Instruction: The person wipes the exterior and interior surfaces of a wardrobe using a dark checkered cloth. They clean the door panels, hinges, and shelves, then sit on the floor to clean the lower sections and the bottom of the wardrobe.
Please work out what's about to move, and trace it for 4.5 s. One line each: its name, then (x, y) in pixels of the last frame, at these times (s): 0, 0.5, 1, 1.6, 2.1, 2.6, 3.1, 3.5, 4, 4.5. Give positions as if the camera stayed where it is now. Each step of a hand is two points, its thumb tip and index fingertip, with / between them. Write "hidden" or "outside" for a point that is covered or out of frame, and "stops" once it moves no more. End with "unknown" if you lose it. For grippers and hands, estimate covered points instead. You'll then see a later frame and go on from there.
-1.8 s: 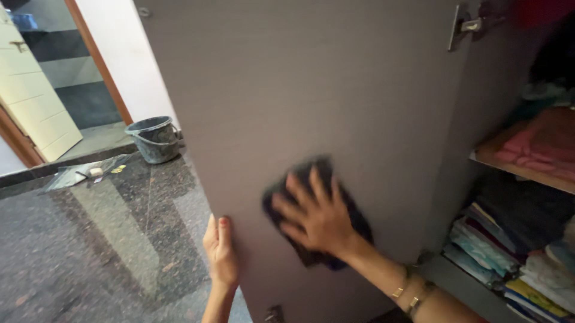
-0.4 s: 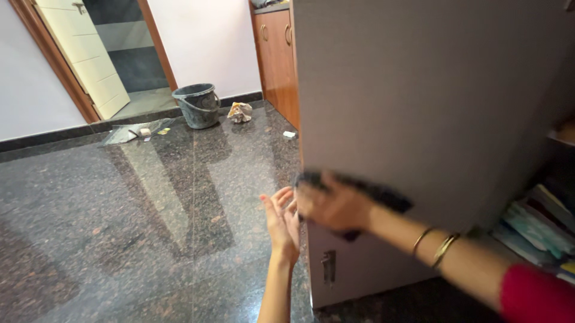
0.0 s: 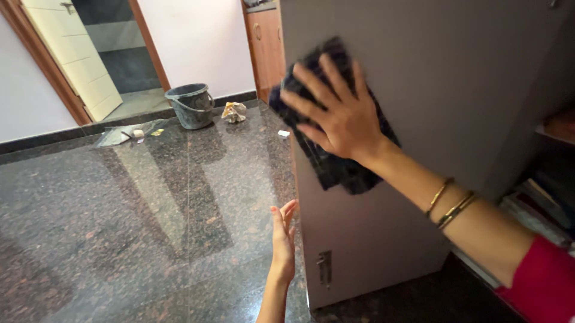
dark checkered cloth: (332, 118) (344, 222) (370, 235) (409, 231) (436, 216) (448, 191) (442, 248) (435, 251) (434, 250) (403, 277)
grey wardrobe door with bolt latch: (404, 135) (396, 126) (377, 125) (355, 115) (354, 120) (343, 128) (356, 138) (359, 145) (356, 143) (352, 144)
left hand: (270, 211)/(294, 203) (297, 199)/(279, 181) (328, 179)/(305, 156) (333, 193)/(303, 169) (331, 193)/(303, 172) (395, 231)/(395, 204) (395, 226)/(397, 202) (396, 226)/(397, 202) (394, 227)/(396, 203) (396, 223)/(401, 199)
right hand: (296, 135)/(286, 103) (318, 231)/(313, 210) (384, 208)/(418, 203) (424, 207)/(452, 205) (464, 188)/(485, 188) (451, 171)/(480, 160) (477, 221)/(484, 223) (461, 232)/(469, 224) (463, 230)/(472, 222) (410, 271)/(423, 257)

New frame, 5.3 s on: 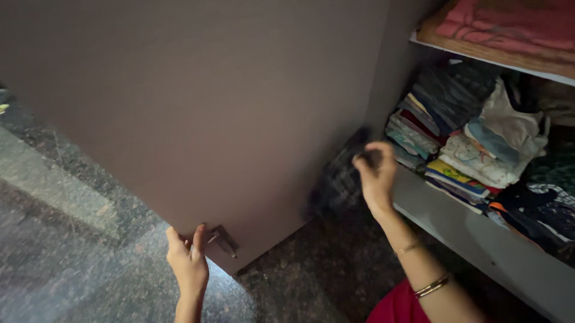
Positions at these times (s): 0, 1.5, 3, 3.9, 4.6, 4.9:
dark checkered cloth: (341, 179) (239, 210) (219, 264) (272, 231) (263, 228) (327, 173)
grey wardrobe door with bolt latch: (216, 103) (252, 136) (257, 159) (251, 147) (239, 145) (218, 148)
left hand: (200, 228)/(187, 229) (187, 235)/(195, 223) (186, 230)/(194, 220) (192, 231)/(199, 229) stops
right hand: (356, 162)/(367, 147) (232, 225)/(221, 217) (229, 281)/(218, 266) (263, 256)/(256, 243) (264, 213)/(288, 200) (339, 159)/(356, 151)

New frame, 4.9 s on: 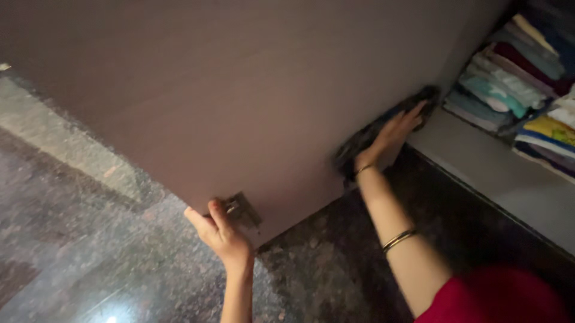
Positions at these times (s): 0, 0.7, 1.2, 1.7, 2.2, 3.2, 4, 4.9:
dark checkered cloth: (382, 135) (335, 201) (347, 197) (247, 254) (266, 236) (276, 233) (276, 227) (276, 237)
grey wardrobe door with bolt latch: (243, 90) (261, 104) (296, 113) (303, 111) (301, 115) (306, 115) (305, 120) (302, 121)
left hand: (215, 200)/(211, 198) (218, 200)/(212, 193) (219, 219)/(227, 205) (222, 215)/(228, 203) (226, 217)/(226, 205) stops
right hand: (404, 115)/(426, 106) (358, 179)/(378, 171) (358, 185)/(374, 177) (252, 259)/(258, 234) (273, 250)/(259, 235) (282, 252)/(272, 234) (286, 247)/(271, 230) (292, 251)/(273, 236)

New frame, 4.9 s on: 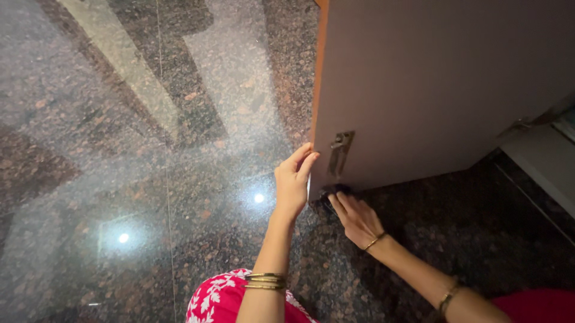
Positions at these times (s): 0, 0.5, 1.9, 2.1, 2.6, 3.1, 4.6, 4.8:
dark checkered cloth: (334, 194) (312, 178) (311, 211) (354, 199) (364, 147) (522, 176) (541, 162) outside
grey wardrobe door with bolt latch: (427, 81) (432, 75) (425, 80) (420, 80) (401, 47) (394, 35) (436, 46) (436, 46)
left hand: (314, 154)/(314, 145) (291, 150)/(313, 149) (279, 162)/(309, 164) (282, 171)/(303, 167) (337, 181)/(339, 191) (404, 177)/(405, 184) (546, 207)/(529, 225) outside/(558, 231)
right hand: (345, 211)/(333, 192) (329, 200)/(315, 177) (315, 227)/(312, 207) (364, 218)/(355, 198) (357, 168)/(364, 149) (508, 194)/(537, 173) (524, 160)/(544, 143) outside

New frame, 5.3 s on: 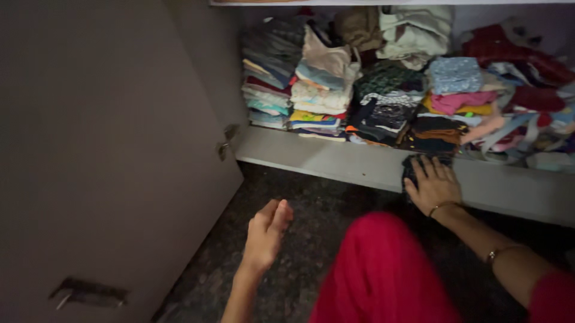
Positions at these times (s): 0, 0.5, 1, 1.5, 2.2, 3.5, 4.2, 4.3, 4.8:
dark checkered cloth: (424, 178) (421, 180) (346, 163) (477, 196) (524, 204) (539, 220) (400, 250) (400, 252) (384, 277)
left hand: (283, 202)/(286, 216) (331, 194)/(313, 164) (320, 196)/(317, 162) (317, 195)/(316, 163) (418, 227)/(417, 182) (403, 221)/(415, 185) (398, 242)/(392, 233) (391, 242)/(387, 234) (319, 235)/(318, 230)
right hand: (406, 182)/(415, 160) (405, 186)/(408, 162) (330, 171)/(331, 152) (465, 188)/(471, 165) (502, 193)/(522, 170) (525, 211)/(572, 210) (423, 232)/(420, 221) (436, 231)/(407, 231) (392, 231)/(379, 239)

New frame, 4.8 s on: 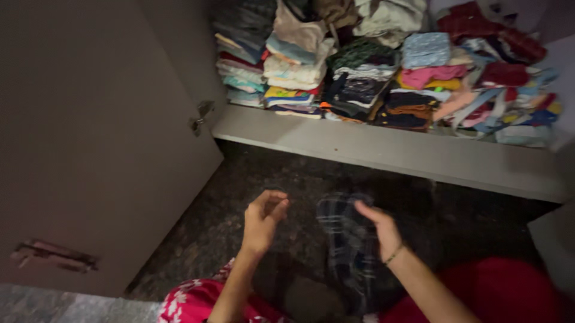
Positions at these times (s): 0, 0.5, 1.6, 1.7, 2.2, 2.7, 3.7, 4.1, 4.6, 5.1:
dark checkered cloth: (349, 240) (271, 209) (423, 207) (448, 213) (495, 218) (394, 201) (345, 187) (248, 170) (232, 166) (317, 210)
left hand: (286, 202)/(286, 198) (204, 178)/(202, 173) (306, 171)/(312, 158) (329, 175)/(334, 157) (337, 180)/(353, 156) (330, 180)/(351, 155) (316, 181)/(338, 147) (221, 189)/(220, 158) (217, 197)/(214, 172) (277, 195)/(285, 200)
right hand: (357, 196)/(345, 205) (297, 174)/(273, 182) (475, 188)/(448, 176) (509, 208)/(480, 195) (534, 212)/(521, 193) (431, 184)/(415, 174) (377, 174)/(365, 170) (270, 152)/(253, 152) (254, 151)/(242, 150) (339, 186)/(312, 191)

